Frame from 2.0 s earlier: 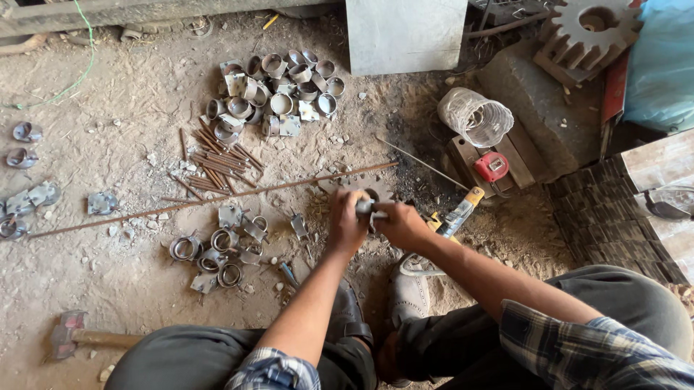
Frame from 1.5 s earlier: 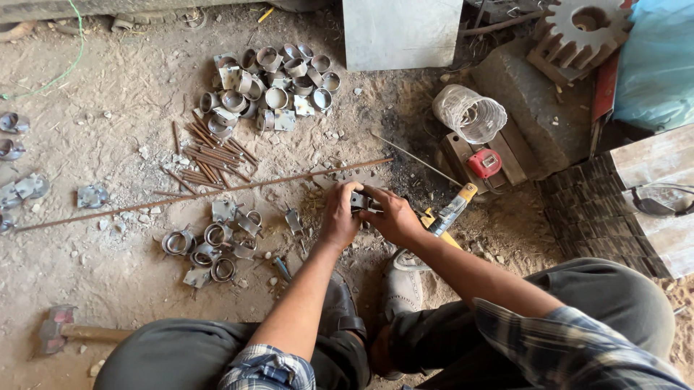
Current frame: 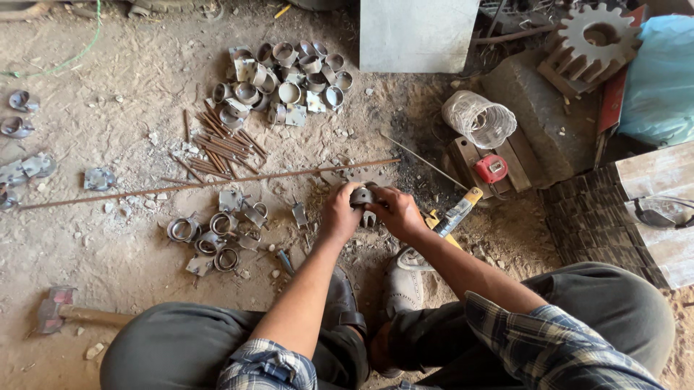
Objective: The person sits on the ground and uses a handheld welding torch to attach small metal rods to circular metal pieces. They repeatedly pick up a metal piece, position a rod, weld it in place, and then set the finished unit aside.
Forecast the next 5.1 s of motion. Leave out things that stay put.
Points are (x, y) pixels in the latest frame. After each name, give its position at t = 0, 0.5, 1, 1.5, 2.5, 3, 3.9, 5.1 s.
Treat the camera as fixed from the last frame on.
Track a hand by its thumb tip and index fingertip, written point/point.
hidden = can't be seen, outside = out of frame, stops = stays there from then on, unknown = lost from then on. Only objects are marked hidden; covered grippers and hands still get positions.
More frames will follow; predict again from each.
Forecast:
metal ring bracket with short rod: (363, 196) (366, 191) (334, 188) (328, 183) (334, 185) (336, 184) (369, 194) (378, 200)
left hand: (362, 203)/(358, 186) (367, 197)/(352, 180) (340, 187)/(313, 158) (327, 181)/(321, 158) (333, 184)/(328, 158) (337, 184)/(335, 154) (363, 203)/(359, 178) (367, 206)/(367, 197)
right hand: (369, 208)/(372, 188) (377, 184)/(371, 175) (370, 222)/(367, 232) (360, 213)/(358, 219) (363, 223)/(364, 225) (372, 210)/(364, 220) (405, 170)/(399, 158) (382, 212)/(379, 188)

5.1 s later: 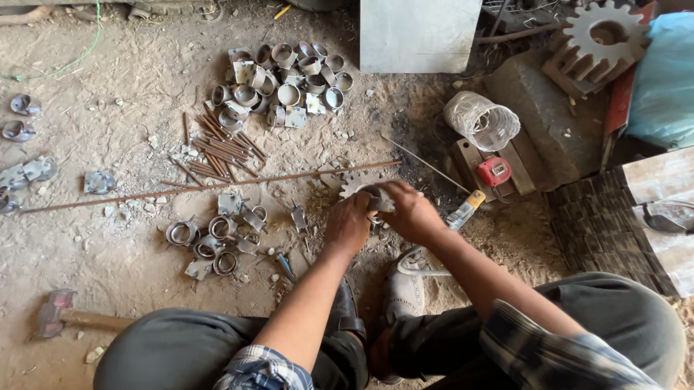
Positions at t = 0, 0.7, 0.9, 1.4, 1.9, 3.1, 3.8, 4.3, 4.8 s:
metal ring bracket with short rod: (376, 199) (367, 197) (368, 169) (367, 196) (355, 185) (309, 165) (314, 170) stops
left hand: (365, 206)/(365, 196) (314, 186)/(308, 161) (310, 178)/(303, 157) (309, 176)/(302, 155) (345, 198)/(336, 177) (303, 159)/(301, 146) (303, 167)/(301, 144) (303, 170)/(300, 141) (304, 174)/(301, 140)
right hand: (379, 213)/(376, 188) (351, 205)/(369, 189) (360, 180)/(374, 167) (355, 201)/(369, 178) (337, 197)/(355, 163) (496, 132)/(373, 95) (339, 194)/(333, 199) (345, 190)/(340, 203) (345, 194)/(334, 195)

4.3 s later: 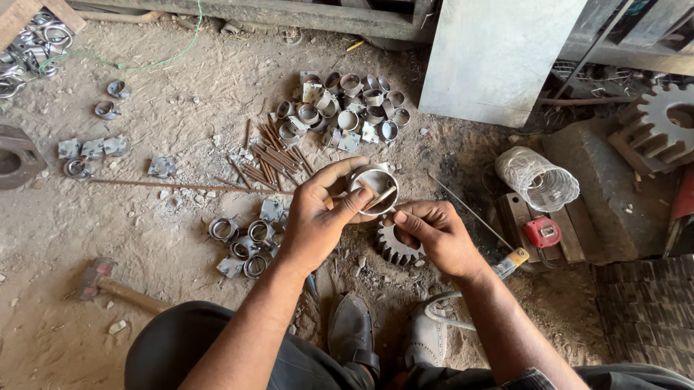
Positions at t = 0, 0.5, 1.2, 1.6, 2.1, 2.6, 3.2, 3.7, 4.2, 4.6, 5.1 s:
metal ring bracket with short rod: (373, 191) (374, 192) (376, 189) (326, 171) (300, 159) (305, 165) (301, 163) (329, 182) (347, 186) stops
steel chisel with flared head: (312, 286) (312, 286) (312, 286) (312, 286) (312, 286) (325, 264) (342, 233) (448, 191) (484, 211) (419, 218) (478, 222)
left hand: (367, 190)/(367, 162) (367, 193)/(368, 162) (369, 186)/(371, 161) (321, 167)/(319, 149) (290, 152)/(289, 139) (295, 159)/(295, 149) (292, 161)/(286, 145) (318, 181)/(321, 174) (341, 189)/(351, 178) stops
right hand: (398, 216)/(389, 227) (397, 219)/(385, 218) (394, 210)/(384, 225) (379, 221)/(371, 231) (317, 279)/(317, 265) (311, 266)/(316, 261) (349, 224)/(355, 208) (441, 212)/(426, 208) (452, 222)/(440, 214) (429, 231)/(424, 227) (457, 250)/(448, 236)

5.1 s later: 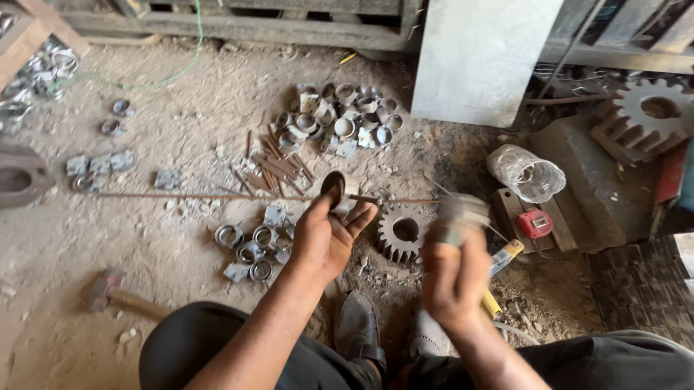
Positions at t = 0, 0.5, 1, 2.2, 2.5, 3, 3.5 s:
metal ring bracket with short rod: (338, 191) (337, 197) (332, 193) (382, 202) (412, 219) (403, 229) (407, 228)
steel chisel with flared head: (458, 220) (409, 239) (419, 235) (472, 183) (469, 197) (424, 210) (444, 200)
left hand: (330, 192)/(344, 186) (325, 188)/(341, 189) (321, 186)/(340, 188) (380, 211)/(377, 185) (412, 225)/(412, 207) (406, 235)/(402, 219) (405, 235)/(401, 219)
right hand: (439, 247)/(431, 235) (401, 242)/(405, 236) (401, 248)/(405, 239) (451, 202)/(449, 196) (450, 200)/(461, 195) (413, 209)/(420, 206) (424, 205)/(426, 203)

